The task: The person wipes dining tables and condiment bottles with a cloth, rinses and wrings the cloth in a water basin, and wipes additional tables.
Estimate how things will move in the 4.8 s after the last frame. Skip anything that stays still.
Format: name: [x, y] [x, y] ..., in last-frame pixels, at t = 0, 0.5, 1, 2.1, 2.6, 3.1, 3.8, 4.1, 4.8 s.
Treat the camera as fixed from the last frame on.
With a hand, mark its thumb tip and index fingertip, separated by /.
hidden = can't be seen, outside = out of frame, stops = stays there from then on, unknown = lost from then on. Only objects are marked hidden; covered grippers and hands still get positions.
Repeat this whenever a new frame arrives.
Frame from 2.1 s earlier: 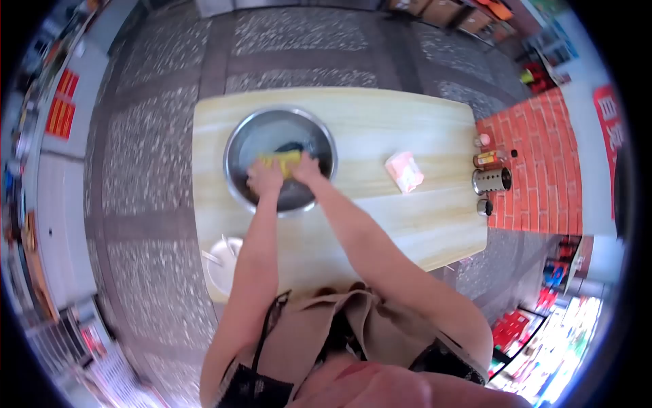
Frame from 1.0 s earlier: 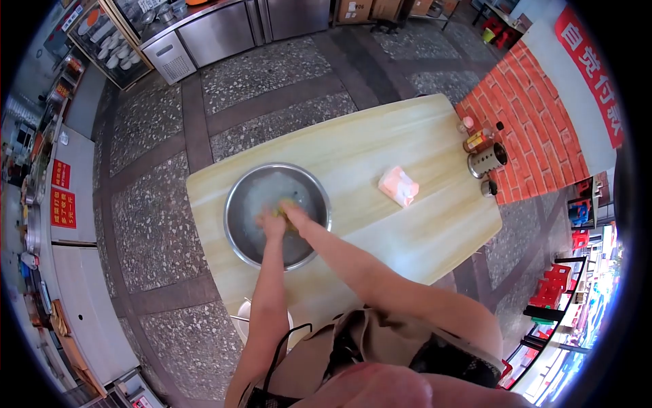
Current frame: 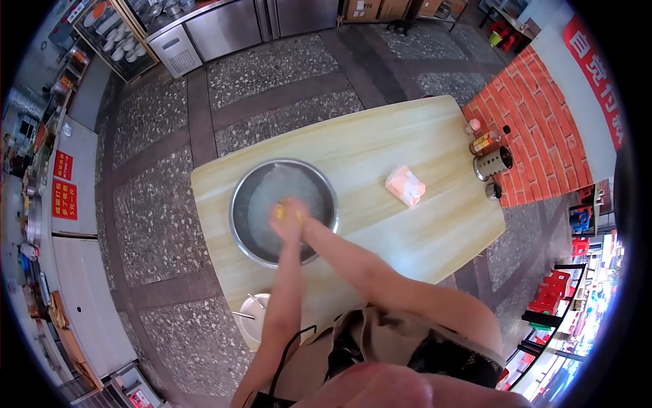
yellow and dark gray cloth: [282, 213] [287, 215] [281, 208] [275, 220] [281, 195] [281, 205] [282, 217] [276, 212] [282, 217]
left hand: [293, 200]/[290, 206] [268, 203]/[260, 205] [293, 212]/[280, 200] [282, 229]/[274, 213] [283, 217]/[275, 201] [284, 211]/[272, 203] [273, 187]/[278, 194] [271, 186]/[273, 194] [274, 192]/[284, 196]
right hand: [280, 198]/[275, 205] [287, 193]/[293, 200] [282, 192]/[272, 201] [306, 221]/[293, 209] [287, 180]/[285, 173] [292, 192]/[277, 204] [279, 212]/[271, 220] [272, 232]/[274, 227] [293, 244]/[304, 225]

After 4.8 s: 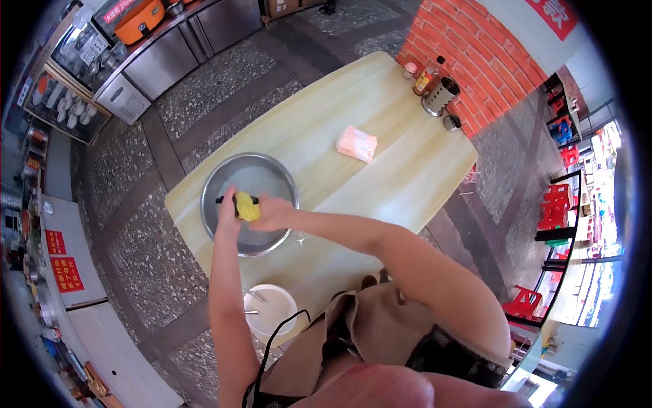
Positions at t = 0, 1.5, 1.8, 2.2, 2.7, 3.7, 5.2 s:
yellow and dark gray cloth: [246, 206] [534, 369] [540, 375] [528, 371] [532, 357] outside [515, 383]
left hand: [232, 186]/[244, 188] [541, 357]/[546, 357] [547, 361]/[547, 362] [536, 359]/[536, 360] [540, 335]/[539, 336] [534, 350]/[538, 346] [536, 350]/[540, 344]
right hand: [260, 226]/[266, 207] [529, 386]/[530, 387] [526, 391]/[529, 390] [516, 383]/[514, 385] [537, 345]/[540, 346] outside [520, 378]/[518, 382]

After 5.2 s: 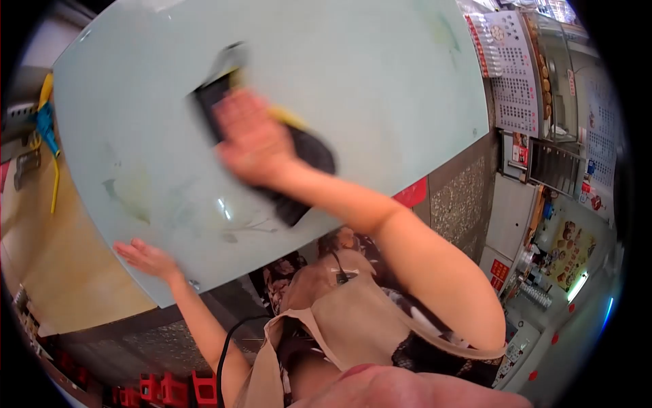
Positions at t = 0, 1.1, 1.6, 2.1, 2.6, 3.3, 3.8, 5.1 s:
yellow and dark gray cloth: [263, 138] [445, 134] [136, 198] outside [474, 110] [205, 241] [317, 96] [469, 122]
left hand: [136, 238]/[116, 246] [143, 229]/[118, 235] [135, 224]/[103, 228] [135, 185]/[103, 184] [131, 183]/[105, 181] [234, 305]/[212, 303] [201, 266]/[176, 267] [184, 270]/[160, 269]
right hand: [224, 147]/[225, 107] [450, 111]/[461, 120] [102, 226]/[84, 211] outside [480, 86]/[488, 86] [177, 258]/[165, 238] [296, 79]/[298, 56] [474, 102]/[483, 106]

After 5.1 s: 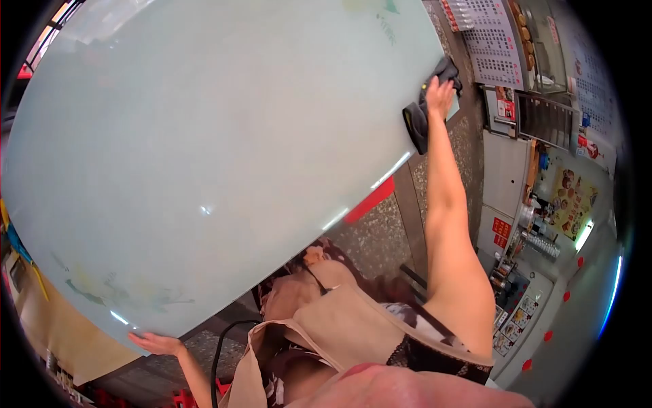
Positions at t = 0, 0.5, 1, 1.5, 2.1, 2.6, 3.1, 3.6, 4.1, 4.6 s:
yellow and dark gray cloth: [430, 102] [119, 243] [97, 52] outside [415, 124] [142, 317] outside [21, 182] [68, 275] [158, 342]
left hand: [145, 333]/[130, 333] [145, 334]/[132, 338] [108, 150]/[71, 144] [123, 107]/[93, 94] [104, 130]/[72, 126] [139, 340]/[128, 343] [130, 330]/[123, 342] [127, 330]/[120, 344] [129, 334]/[124, 347] [155, 362]/[141, 364]
right hand: [433, 75]/[447, 77] [95, 278]/[73, 247] [71, 55]/[71, 38] outside [420, 102]/[437, 105] [136, 336]/[114, 328] outside unknown

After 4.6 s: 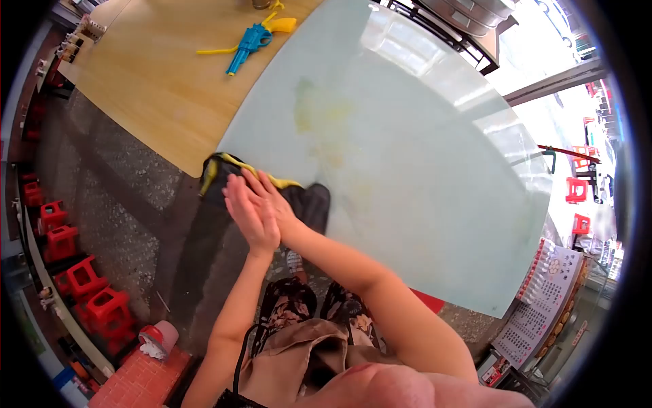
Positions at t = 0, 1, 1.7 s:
yellow and dark gray cloth: [267, 202] [411, 46] [537, 222]
left hand: [265, 203]/[241, 180] [355, 83]/[333, 61] [328, 82]/[312, 63]
right hand: [244, 211]/[233, 188] [381, 17]/[396, 8] [539, 208]/[545, 210]

